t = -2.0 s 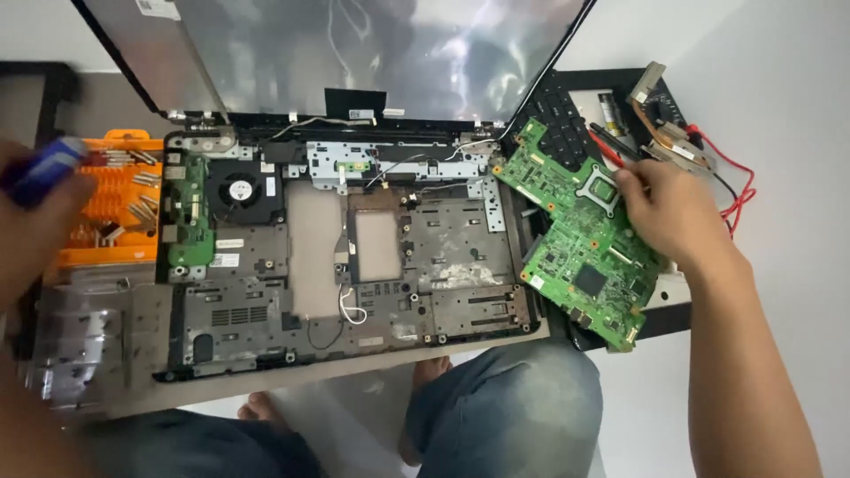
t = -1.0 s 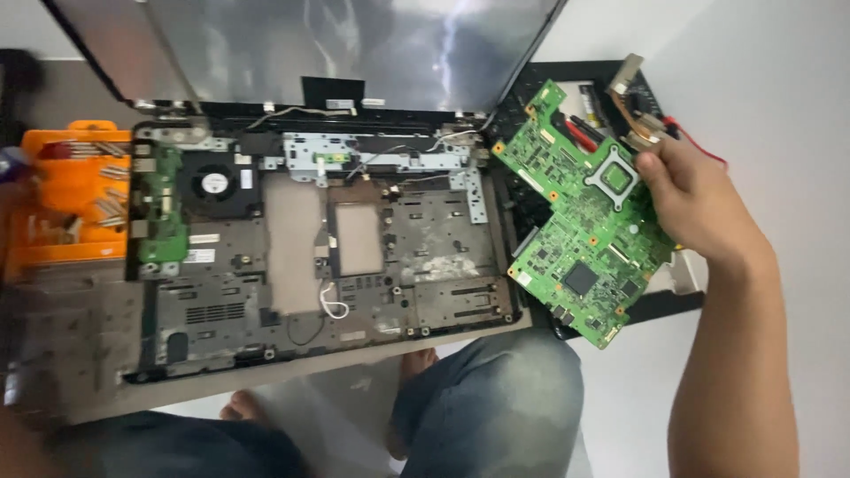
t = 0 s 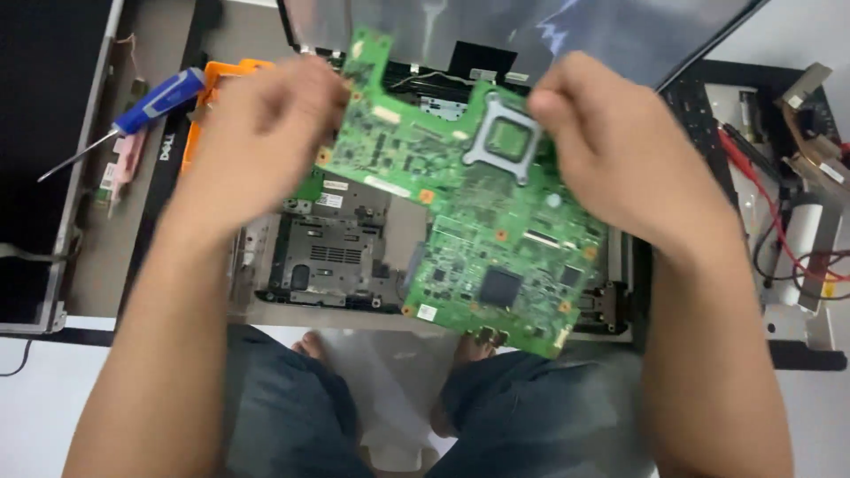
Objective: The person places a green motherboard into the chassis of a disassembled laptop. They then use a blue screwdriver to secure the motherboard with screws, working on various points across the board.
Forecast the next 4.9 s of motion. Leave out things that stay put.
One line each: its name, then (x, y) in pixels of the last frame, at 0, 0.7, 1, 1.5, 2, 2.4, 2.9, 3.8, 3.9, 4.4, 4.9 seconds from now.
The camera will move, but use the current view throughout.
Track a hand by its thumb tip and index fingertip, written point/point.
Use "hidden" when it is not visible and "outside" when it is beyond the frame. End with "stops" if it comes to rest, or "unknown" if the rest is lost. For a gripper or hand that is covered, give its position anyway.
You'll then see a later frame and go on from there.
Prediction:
green motherboard: (471, 202) (427, 211) (425, 210) (422, 207) (415, 208) (409, 208) (406, 206) (401, 206) (406, 208) (409, 209) (413, 211)
left hand: (328, 75)/(340, 125) (344, 154)/(306, 179) (344, 156)/(302, 182) (339, 156)/(303, 178) (334, 155)/(297, 173) (327, 151)/(293, 163) (324, 148)/(293, 160) (319, 147)/(282, 144) (326, 151)/(291, 157) (331, 157)/(290, 152) (305, 130)/(282, 167)
right hand: (543, 98)/(545, 119) (454, 127)/(462, 145) (451, 127)/(459, 144) (446, 127)/(452, 143) (441, 129)/(450, 143) (439, 127)/(451, 141) (436, 125)/(451, 141) (431, 125)/(453, 136) (433, 126)/(452, 136) (434, 129)/(456, 136) (436, 133)/(440, 140)

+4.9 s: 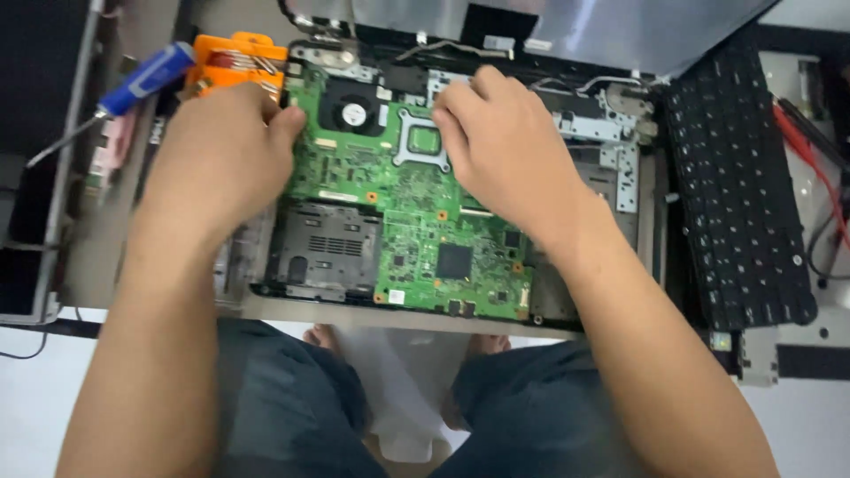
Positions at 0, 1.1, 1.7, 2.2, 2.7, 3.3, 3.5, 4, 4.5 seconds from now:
green motherboard: (416, 200) (426, 203) (431, 201) stops
thin black and white wire: hidden (512, 107) (508, 107) (510, 107) (513, 115) (511, 111) (513, 106) (521, 107) (538, 102)
left hand: (295, 110)/(273, 152) (475, 187)/(435, 109) (473, 179)/(438, 120) (468, 170)/(435, 127) stops
right hand: (441, 113)/(445, 121) (534, 110)/(528, 86) (547, 87)/(535, 91) (541, 92)/(532, 98) (545, 110)/(533, 114) (564, 109)/(536, 101) (546, 99)/(536, 102) (550, 103)/(537, 104) (574, 116)/(578, 115)

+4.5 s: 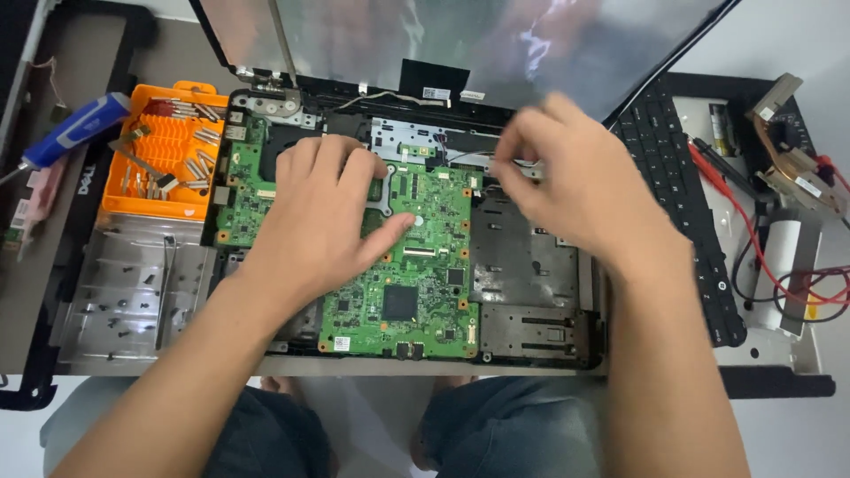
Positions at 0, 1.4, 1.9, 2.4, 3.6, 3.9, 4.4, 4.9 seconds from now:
green motherboard: (377, 246) (366, 240) stops
metal tweezers: (165, 291) hidden hidden hidden (203, 93) (198, 134) (193, 186) (207, 169)
left hand: (410, 220)/(374, 178) outside (159, 273)/(129, 294) (139, 280)/(143, 290) (182, 109)/(181, 140) (99, 90)/(151, 110) (208, 199)/(215, 215) (213, 181)/(165, 186)
right hand: (505, 168)/(509, 168) (468, 189)/(468, 175) (474, 185)/(471, 175) (474, 193)/(471, 186) (392, 160)/(424, 163) (395, 154)/(431, 156) (399, 150)/(430, 152) (398, 156)/(425, 157)

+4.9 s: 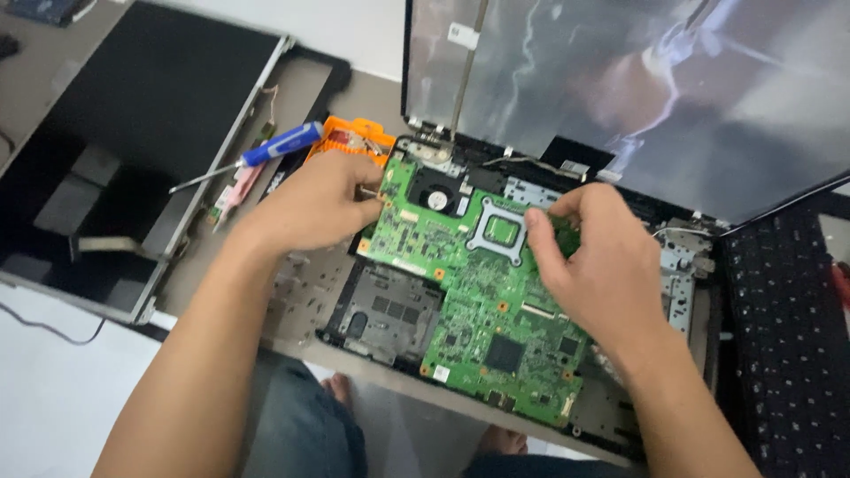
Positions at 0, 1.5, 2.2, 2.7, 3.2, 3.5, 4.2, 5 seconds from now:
green motherboard: (485, 283) (475, 313) (474, 280) stops
metal tweezers: (369, 194) (361, 187) (355, 168) (373, 142) hidden hidden hidden hidden
left hand: (372, 204)/(344, 203) (372, 191)/(369, 201) (378, 171)/(379, 193) (362, 139)/(379, 158) (339, 196)/(376, 198) (366, 181)/(381, 190) (379, 200)/(410, 177) (358, 185)/(383, 175)
right hand: (533, 217)/(556, 222) (550, 269)/(590, 245) (528, 214)/(542, 220) (530, 217)/(543, 218) (526, 217)/(541, 217) (527, 218)/(543, 219) (523, 222)/(533, 218) (494, 242)/(537, 217)

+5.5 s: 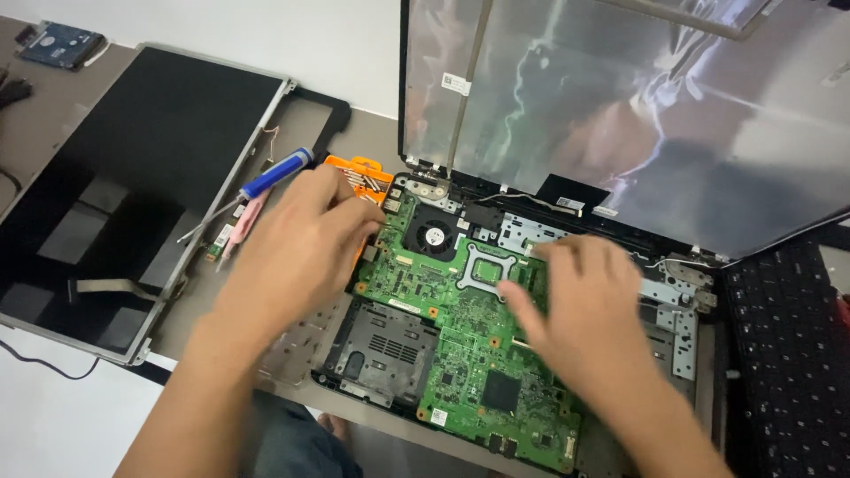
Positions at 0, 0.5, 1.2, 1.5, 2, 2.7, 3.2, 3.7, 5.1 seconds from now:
metal tweezers: hidden (496, 258) (514, 245) (517, 246) (513, 244) (548, 336) (556, 349) (556, 350) (548, 353)
left hand: (371, 225)/(369, 218) (478, 265)/(486, 248) (501, 234)/(498, 245) (502, 233)/(502, 240) (504, 234)/(498, 241) (575, 375)/(516, 333) (589, 412)/(534, 348) (589, 415)/(533, 342) (585, 422)/(527, 330)
right hand: (502, 285)/(540, 250) (584, 264)/(584, 263) (615, 296)/(632, 276) (598, 307)/(608, 287) (639, 294)/(605, 290) (622, 313)/(618, 316) (654, 311)/(649, 321) (635, 311)/(633, 301) (614, 303)/(609, 307)

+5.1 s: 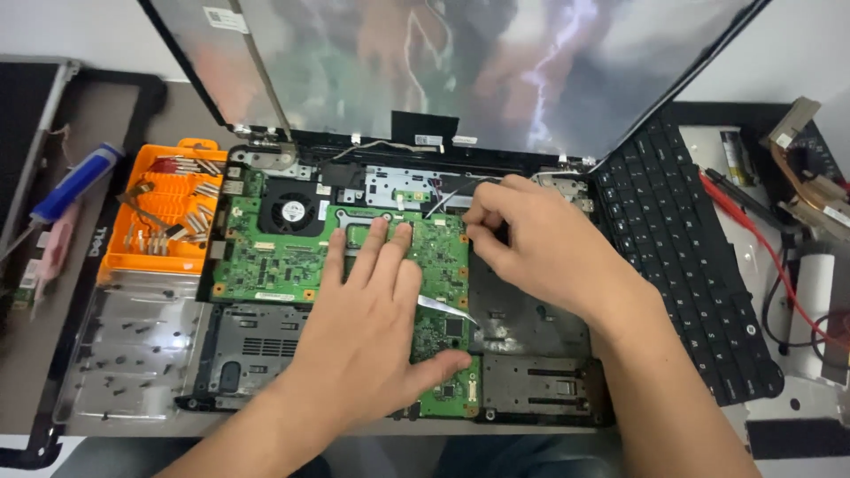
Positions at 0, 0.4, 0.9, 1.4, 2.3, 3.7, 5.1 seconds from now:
blue screwdriver: (58, 198) (58, 198) (58, 198) (58, 198) (58, 198) (58, 198) (31, 280)
metal tweezers: (429, 303) (429, 304) (429, 309) (425, 307) (426, 329) (146, 224) (76, 241)
left hand: (475, 362)/(406, 285) (472, 355)/(410, 277) (462, 339)/(409, 288) (433, 309)/(408, 292) (417, 308)/(402, 305) (142, 236)/(138, 242) (48, 297)/(17, 257)
right hand: (479, 234)/(477, 240) (449, 249)/(471, 232) (448, 252)/(469, 236) (460, 242)/(455, 222) (497, 229)/(458, 235) (500, 264)/(452, 251) (478, 275)/(449, 261)

